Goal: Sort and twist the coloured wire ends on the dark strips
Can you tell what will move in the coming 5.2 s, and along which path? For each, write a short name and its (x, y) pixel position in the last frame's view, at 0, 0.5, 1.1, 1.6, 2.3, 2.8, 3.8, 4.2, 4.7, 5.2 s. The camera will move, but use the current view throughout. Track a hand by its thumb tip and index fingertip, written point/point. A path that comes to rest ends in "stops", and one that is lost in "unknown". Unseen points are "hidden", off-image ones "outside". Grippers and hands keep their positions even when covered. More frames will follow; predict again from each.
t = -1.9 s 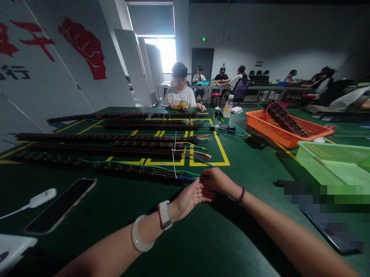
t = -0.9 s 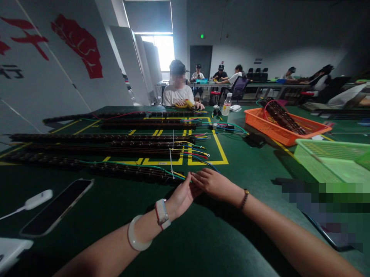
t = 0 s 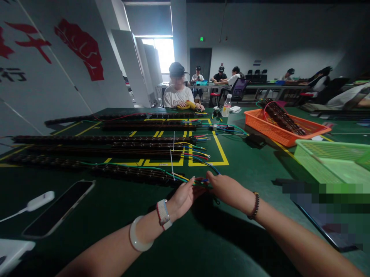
right hand: (214, 188)/(208, 180) (217, 179)/(213, 178) (218, 191)/(214, 195) (218, 167)/(215, 169) (210, 170)/(211, 172) (206, 175)/(209, 174) (208, 173)/(210, 177) (206, 176)/(212, 179) (211, 192)/(215, 193) (211, 183)/(217, 183)

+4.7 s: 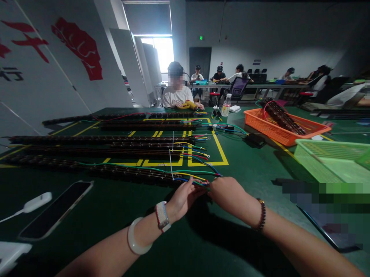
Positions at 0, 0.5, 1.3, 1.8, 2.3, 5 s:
dark strip with long green wire and white cable tie: (103, 170) (103, 170) (102, 170) (102, 170) (102, 171) (92, 142)
left hand: (196, 178)/(203, 181) (193, 178)/(201, 186) (193, 177)/(200, 185) (202, 183)/(210, 202) (200, 181)/(212, 204) (126, 159)/(117, 155)
right hand: (211, 192)/(214, 193) (210, 184)/(217, 183) (206, 187)/(201, 189) (205, 186)/(203, 191) (203, 187)/(201, 191) (197, 146)/(196, 142)

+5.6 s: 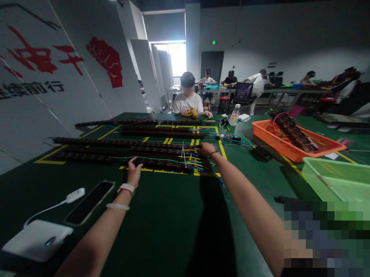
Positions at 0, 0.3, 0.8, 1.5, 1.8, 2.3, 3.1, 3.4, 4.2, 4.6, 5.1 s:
dark strip with long green wire and white cable tie: (128, 162) (131, 160) (130, 157) (132, 154) stops
long dark strip with short red, yellow and blue wires: (127, 145) (132, 145) (134, 137) (132, 141) (131, 144) (117, 150) (117, 169) (116, 168) (121, 166) stops
left hand: (143, 164)/(137, 158) (142, 162)/(137, 156) (144, 160)/(137, 155) (132, 146)/(142, 145) (119, 146)/(129, 146) (110, 158)/(113, 157) (159, 196)/(170, 193) (191, 200)/(200, 204) (212, 192)/(215, 190) (208, 189)/(211, 187) (205, 183)/(215, 185)
right hand: (195, 149)/(201, 148) (195, 149)/(202, 148) (194, 130)/(202, 129) (185, 141)/(194, 140) (181, 152)/(187, 149) (182, 161)/(185, 154) (194, 190)/(194, 184) (202, 186)/(199, 179) (207, 187)/(206, 188) (207, 190)/(205, 189) (211, 193)/(205, 187)

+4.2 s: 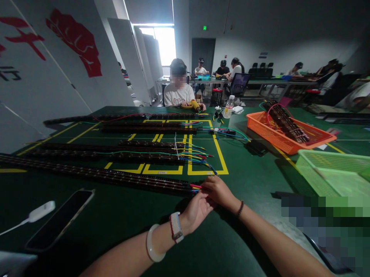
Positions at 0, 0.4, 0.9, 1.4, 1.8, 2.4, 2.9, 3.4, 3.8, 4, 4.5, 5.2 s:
long dark strip with short red, yellow and blue wires: (95, 174) (97, 173) (98, 173) (101, 174) (101, 173) (100, 172) (103, 172) stops
left hand: (208, 194)/(211, 192) (203, 191)/(207, 189) (200, 184)/(211, 186) (200, 184)/(214, 189) (199, 185)/(215, 189) (200, 184)/(215, 191) (200, 185)/(214, 190) (201, 187)/(212, 196) (202, 187)/(212, 193) (201, 186)/(210, 192) (209, 191)/(217, 203) (216, 199)/(218, 216)
right hand: (202, 188)/(201, 190) (202, 192)/(200, 190) (207, 195)/(201, 189) (211, 192)/(209, 192) (208, 186)/(213, 191) (206, 178)/(209, 182) (213, 195)/(218, 196) (209, 183)/(215, 188) (215, 189)/(221, 193) (212, 200)/(219, 200) (211, 191)/(216, 186) (203, 194)/(201, 180)

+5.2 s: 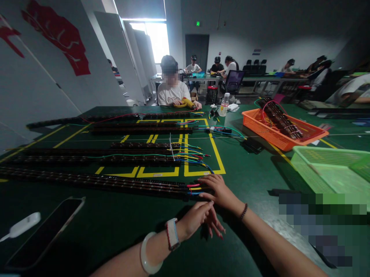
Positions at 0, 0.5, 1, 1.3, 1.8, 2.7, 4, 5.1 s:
left hand: (213, 201)/(216, 218) (205, 191)/(217, 197) (198, 188)/(204, 189) (198, 188)/(209, 188) (195, 187)/(213, 191) (198, 187)/(213, 196) (198, 189)/(208, 198) (209, 197)/(211, 209)
right hand: (200, 196)/(198, 182) (199, 191)/(201, 192) (200, 196)/(195, 193) (203, 197)/(196, 191) (208, 194)/(208, 192) (203, 179)/(209, 185) (208, 189)/(216, 190) (205, 192)/(208, 178)

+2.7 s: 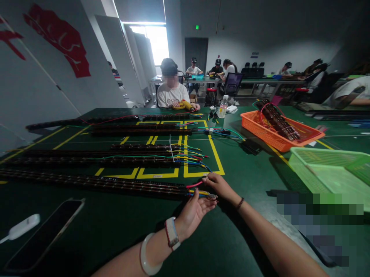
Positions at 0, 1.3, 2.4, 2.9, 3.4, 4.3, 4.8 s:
left hand: (197, 188)/(213, 196) (197, 190)/(208, 198) (208, 197)/(211, 209) (210, 199)/(213, 210) (198, 188)/(209, 193) (198, 189)/(208, 190) (197, 188)/(210, 192)
right hand: (202, 179)/(208, 186) (207, 189)/(215, 190) (205, 192)/(207, 178) (198, 196)/(199, 188) (199, 193)/(203, 195) (205, 198)/(201, 190) (209, 195)/(212, 196)

